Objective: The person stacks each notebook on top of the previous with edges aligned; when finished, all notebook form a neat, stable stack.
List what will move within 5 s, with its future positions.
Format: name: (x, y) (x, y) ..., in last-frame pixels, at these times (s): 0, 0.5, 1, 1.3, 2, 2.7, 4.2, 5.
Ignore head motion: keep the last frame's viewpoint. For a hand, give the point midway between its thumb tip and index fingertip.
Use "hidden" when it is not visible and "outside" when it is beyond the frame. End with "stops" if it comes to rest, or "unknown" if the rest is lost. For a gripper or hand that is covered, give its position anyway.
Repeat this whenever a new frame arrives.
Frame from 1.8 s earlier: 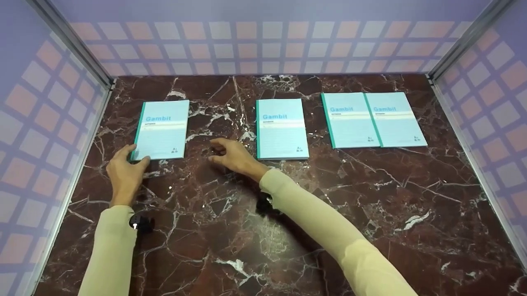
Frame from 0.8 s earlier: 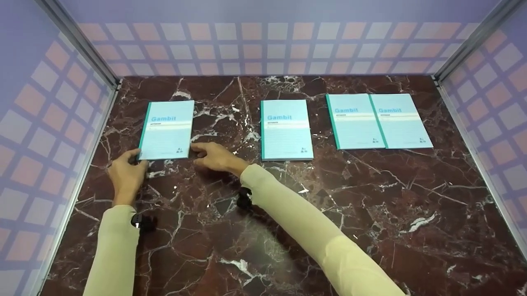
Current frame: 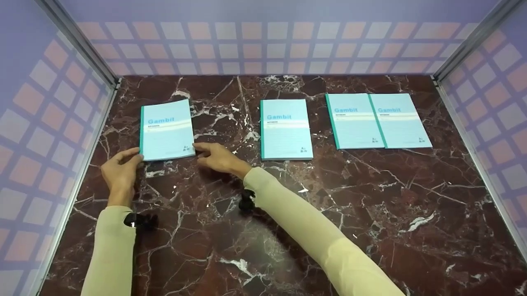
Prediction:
light blue Gambit notebook: (167, 130) (169, 133) (176, 133) (179, 133) (199, 126) (222, 118) (272, 120) (284, 124)
left hand: (139, 149) (148, 149) (152, 149) (156, 150) (175, 144) (198, 139) (247, 139) (259, 141)
right hand: (193, 149) (201, 142) (201, 135) (205, 136) (222, 134) (246, 130) (293, 137) (304, 139)

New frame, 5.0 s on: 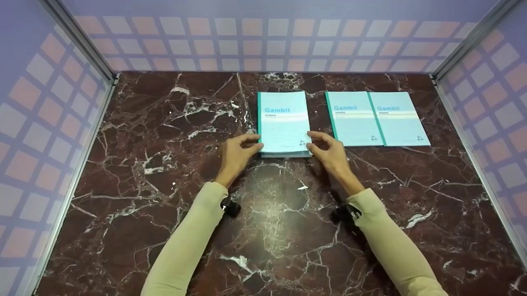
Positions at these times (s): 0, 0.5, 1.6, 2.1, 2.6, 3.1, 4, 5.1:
left hand: (259, 138) (261, 138) (262, 145) (262, 145) (262, 146) (262, 146) (289, 128) (326, 132)
right hand: (304, 136) (305, 139) (306, 144) (306, 145) (306, 146) (307, 146) (337, 133) (368, 131)

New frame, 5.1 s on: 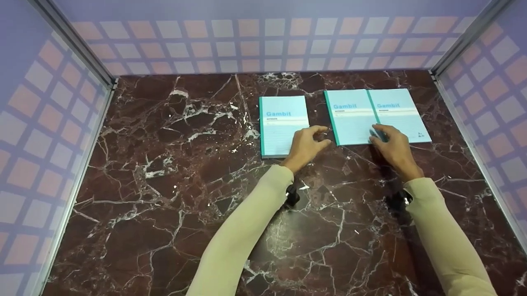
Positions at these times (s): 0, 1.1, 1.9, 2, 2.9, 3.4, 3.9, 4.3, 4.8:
light blue Gambit notebook: (353, 117) (354, 117) (352, 120) (351, 121) (352, 121) (349, 116) (338, 110) (327, 109) (308, 108)
left hand: (326, 131) (340, 139) (342, 136) (343, 137) (335, 132) (328, 130) (314, 128) (302, 128) (282, 130)
right hand: (368, 129) (368, 132) (368, 136) (367, 138) (378, 135) (373, 131) (362, 128) (351, 125) (331, 126)

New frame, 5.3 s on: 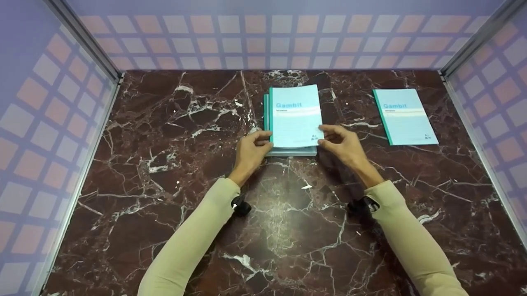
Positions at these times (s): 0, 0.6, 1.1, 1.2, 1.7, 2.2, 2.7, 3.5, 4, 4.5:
left hand: (270, 135) (265, 140) (265, 142) (266, 143) (265, 144) (265, 144) (266, 144) (299, 125) (334, 124) (358, 129)
right hand: (316, 132) (311, 143) (311, 142) (311, 143) (310, 143) (310, 143) (310, 143) (349, 130) (385, 125) (413, 125)

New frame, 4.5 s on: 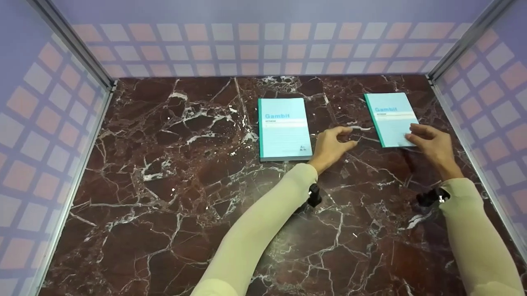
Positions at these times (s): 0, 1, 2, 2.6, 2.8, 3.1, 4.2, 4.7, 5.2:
light blue Gambit notebook: (394, 119) (395, 120) (388, 122) (384, 125) (385, 125) (385, 124) (366, 108) (342, 106) (320, 104)
left hand: (351, 133) (368, 140) (373, 141) (369, 136) (368, 133) (369, 131) (338, 121) (314, 120) (292, 122)
right hand: (404, 128) (414, 134) (406, 138) (406, 140) (409, 139) (410, 140) (388, 128) (366, 126) (344, 125)

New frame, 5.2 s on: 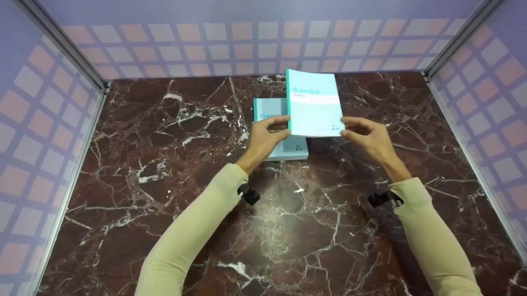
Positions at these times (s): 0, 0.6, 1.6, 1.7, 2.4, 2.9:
light blue Gambit notebook: (315, 104) (286, 105) (279, 122) stops
left hand: (287, 122) (259, 128) (253, 142) (254, 143) (257, 148) (257, 148)
right hand: (339, 124) (310, 126) (300, 139) (300, 139) (300, 144) (301, 144)

